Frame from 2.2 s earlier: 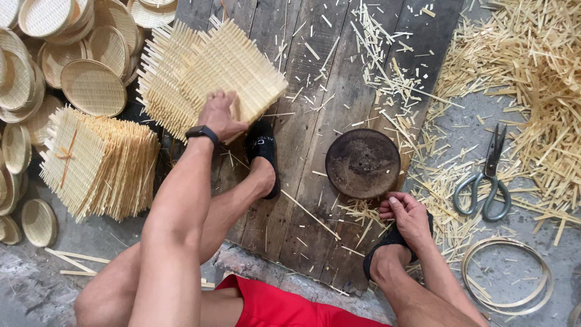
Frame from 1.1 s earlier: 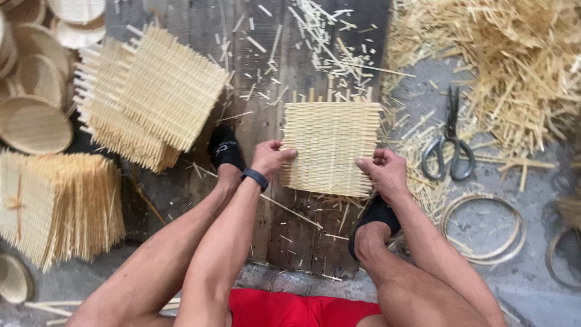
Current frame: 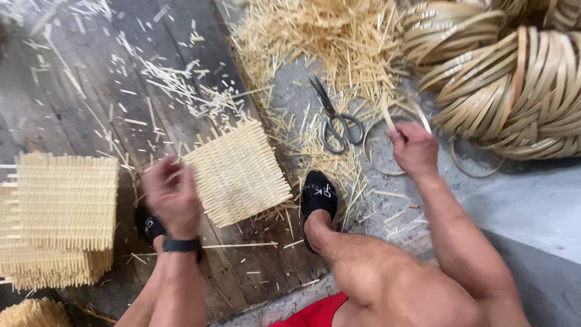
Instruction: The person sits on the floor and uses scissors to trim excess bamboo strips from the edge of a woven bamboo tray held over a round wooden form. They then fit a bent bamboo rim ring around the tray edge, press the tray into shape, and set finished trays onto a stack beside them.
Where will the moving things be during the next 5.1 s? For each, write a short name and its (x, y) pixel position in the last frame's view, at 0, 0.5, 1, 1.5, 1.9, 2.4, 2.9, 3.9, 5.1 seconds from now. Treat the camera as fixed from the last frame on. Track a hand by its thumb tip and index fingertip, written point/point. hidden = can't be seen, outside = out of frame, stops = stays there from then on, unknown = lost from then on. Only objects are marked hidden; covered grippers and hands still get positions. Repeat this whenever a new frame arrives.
woven bamboo mat shaped into a tray: (238, 174) (238, 174) (238, 174) (238, 174) (238, 174) (238, 174) (238, 174) (238, 174) (239, 157)
thin bamboo rim ring: (398, 136) (298, 277) (272, 276) (170, 183) (191, 199) (207, 175) (225, 178) (219, 177) (226, 165)
left hand: (192, 167)/(176, 158) (233, 187)/(250, 193) (171, 178)/(208, 214) (117, 179)/(133, 190) (132, 173)/(141, 197) (172, 172)/(175, 164) (202, 179)/(200, 177) (200, 174)/(194, 171) (214, 139)/(211, 133)
right hand: (389, 129)/(390, 129) (269, 195)/(270, 173) (208, 224)/(218, 215) (246, 119)/(238, 140) (240, 130)/(249, 151) (257, 141)/(259, 133) (262, 150)/(265, 145) (253, 145)/(258, 141) (232, 209)/(223, 178)

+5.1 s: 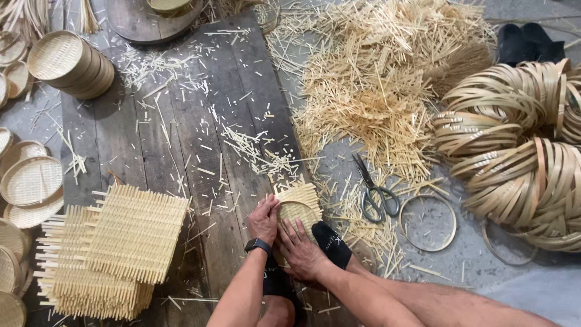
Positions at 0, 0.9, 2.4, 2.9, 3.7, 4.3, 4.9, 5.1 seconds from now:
woven bamboo mat shaped into a tray: (296, 221) (297, 221) (296, 215) (300, 232) (297, 230) (300, 233) (298, 230) (303, 230)
large metal scissors: (372, 189) (372, 189) (372, 189) (372, 189) (342, 217) (330, 213) (340, 211) (335, 212)
left hand: (278, 203)/(276, 197) (278, 206)/(278, 200) (297, 223)/(278, 215) (316, 245)/(297, 231) (320, 243)/(292, 214) (318, 246)/(304, 216) (321, 247)/(294, 216) (323, 243)/(295, 214)
right hand: (283, 270)/(279, 238) (284, 263)/(279, 240) (396, 171)/(409, 176) (378, 211)/(387, 199) (349, 229)/(360, 212) (344, 217)/(354, 207) (350, 212)/(360, 208) (346, 217)/(358, 207)

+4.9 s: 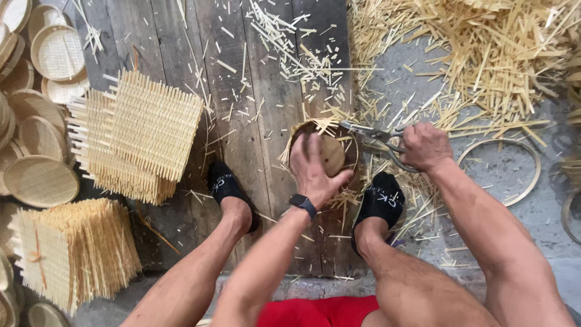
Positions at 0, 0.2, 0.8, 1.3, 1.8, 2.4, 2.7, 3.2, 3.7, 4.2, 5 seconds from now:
woven bamboo mat shaped into a tray: (323, 153) (329, 152) (330, 154) (330, 153) (329, 156) (331, 160) (331, 165) (333, 166) (332, 170) (338, 161) (335, 154)
round dark wooden form: (324, 153) (329, 153) (330, 154) (330, 155) (329, 157) (331, 161) (331, 166) (331, 168) (331, 171) (338, 161) (335, 154)
large metal scissors: (383, 137) (376, 137) (380, 141) (383, 151) (385, 140) (378, 141) (384, 140) (446, 106) (448, 108) (447, 108) (388, 145)
thin bamboo rim ring: (323, 153) (329, 152) (330, 154) (330, 153) (329, 156) (331, 160) (331, 165) (333, 166) (332, 170) (338, 161) (335, 154)
left hand: (347, 177)/(320, 136) (350, 173)/(322, 133) (349, 173)/(327, 134) (353, 173)/(327, 136) (346, 184)/(339, 139) (338, 190)/(353, 157) (334, 196)/(354, 165) (330, 146)/(322, 120) (327, 146)/(324, 132) (347, 188)/(337, 143) (355, 168)/(321, 133)
right hand: (396, 141)/(411, 138) (389, 147)/(409, 136) (388, 153)/(408, 143) (392, 161)/(408, 155) (400, 143)/(414, 140) (404, 137)/(408, 130) (400, 136)/(415, 136) (415, 135)/(424, 129) (358, 159)/(360, 157) (435, 137)/(458, 122) (397, 153)/(416, 150)

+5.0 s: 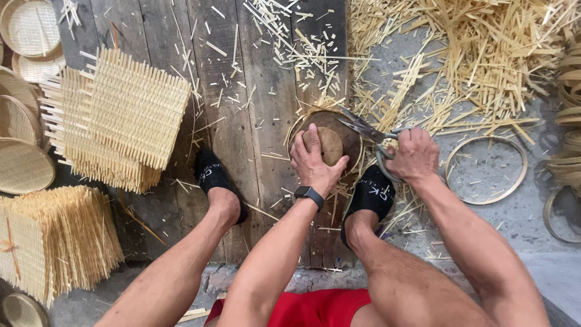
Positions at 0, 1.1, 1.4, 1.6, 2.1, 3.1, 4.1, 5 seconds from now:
woven bamboo mat shaped into a tray: (325, 145) (325, 150) (323, 151) (323, 151) (325, 158) (332, 159) (331, 155) (333, 131)
round dark wooden form: (325, 145) (325, 150) (323, 150) (323, 151) (325, 158) (331, 160) (331, 154) (340, 138)
large metal scissors: (379, 138) (379, 133) (382, 134) (374, 130) (368, 136) (432, 99) stops
thin bamboo rim ring: (325, 145) (325, 150) (323, 151) (323, 151) (325, 158) (332, 159) (331, 155) (335, 132)
left hand: (345, 160)/(312, 123) (333, 174)/(334, 130) (333, 176)/(336, 133) (340, 169)/(339, 133) (331, 181)/(349, 152) (310, 141)/(304, 131) (304, 169)/(303, 170) (308, 167)/(303, 139)
right hand: (387, 147)/(405, 144) (388, 143)/(407, 131) (396, 137)/(406, 133) (386, 144)/(404, 129) (378, 149)/(398, 133) (350, 135)/(352, 130) (363, 154)/(364, 151) (338, 154)/(357, 131)

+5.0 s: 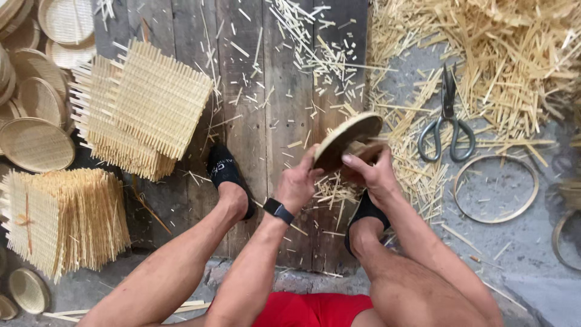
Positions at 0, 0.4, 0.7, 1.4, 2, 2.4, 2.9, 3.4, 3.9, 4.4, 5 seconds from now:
woven bamboo mat shaped into a tray: (345, 138) (335, 147) (311, 167) hidden hidden hidden hidden hidden hidden hidden hidden
round dark wooden form: (351, 146) (354, 159) (389, 158) (347, 148) (321, 145) hidden hidden hidden hidden hidden hidden
thin bamboo rim ring: (347, 140) (335, 147) (311, 167) hidden hidden hidden hidden hidden hidden hidden hidden
thin bamboo rim ring: (496, 188) (496, 188) (496, 188) (496, 188) (496, 188) (496, 188) (496, 188) (496, 188) (496, 188) (503, 198) (408, 244)
square woven bamboo mat: (161, 99) (161, 99) (161, 99) (161, 99) (142, 91) (333, 150) (326, 141) (189, 121) (188, 129) stops
square woven bamboo mat with long protruding strips: hidden hidden hidden hidden (135, 95) (329, 147) (323, 137) (324, 149) (322, 151) (321, 156) (321, 156)
left hand: (318, 171)/(315, 143) (314, 147)/(320, 142) (282, 168)/(282, 166) (322, 142)/(320, 142) (178, 115)/(166, 98) (315, 192)/(319, 170) (266, 146)/(269, 144) (203, 150)/(175, 151) (289, 157)/(286, 152) (272, 157)/(254, 145) (342, 141)/(348, 150)
right hand: (348, 161)/(369, 141) (359, 177)/(368, 142) (410, 180)/(399, 146) (378, 150)/(359, 147) (360, 155)/(354, 159) (359, 148)/(362, 144) (370, 139)/(374, 136) (362, 144)/(367, 142) (356, 147)/(364, 148) (443, 182)/(458, 181) (386, 225)/(393, 208)

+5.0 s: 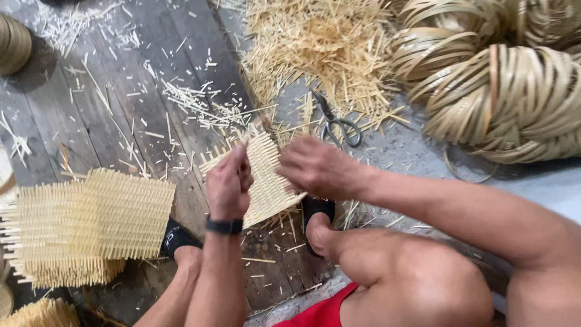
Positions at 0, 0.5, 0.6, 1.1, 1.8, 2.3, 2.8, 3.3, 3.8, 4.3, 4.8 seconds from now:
thin bamboo rim ring: (263, 163) (284, 245) (281, 245) (272, 208) (221, 200) (207, 173) (226, 176) (239, 181) (237, 182) (238, 181) (233, 170)
square woven bamboo mat with long protruding strips: (254, 180) (254, 180) (254, 180) (254, 180) (254, 180) (254, 180) (254, 180) (254, 180) (254, 180) (254, 180) (256, 168)
left hand: (238, 148)/(248, 154) (208, 177)/(240, 209) (212, 176)/(241, 206) (205, 174)/(227, 182) (205, 165)/(204, 183) (183, 177)/(197, 186) (207, 180)/(207, 180) (224, 191)/(218, 189) (226, 191)/(220, 189) (228, 192)/(222, 191) (237, 154)/(237, 149)
right hand: (287, 185)/(283, 169) (237, 208)/(239, 199) (236, 211)/(236, 198) (244, 169)/(240, 155) (255, 140)/(273, 152) (266, 131)/(271, 148) (271, 155)/(273, 152) (278, 160)/(281, 157) (277, 161)/(280, 157) (278, 161)/(281, 156) (250, 208)/(235, 184)

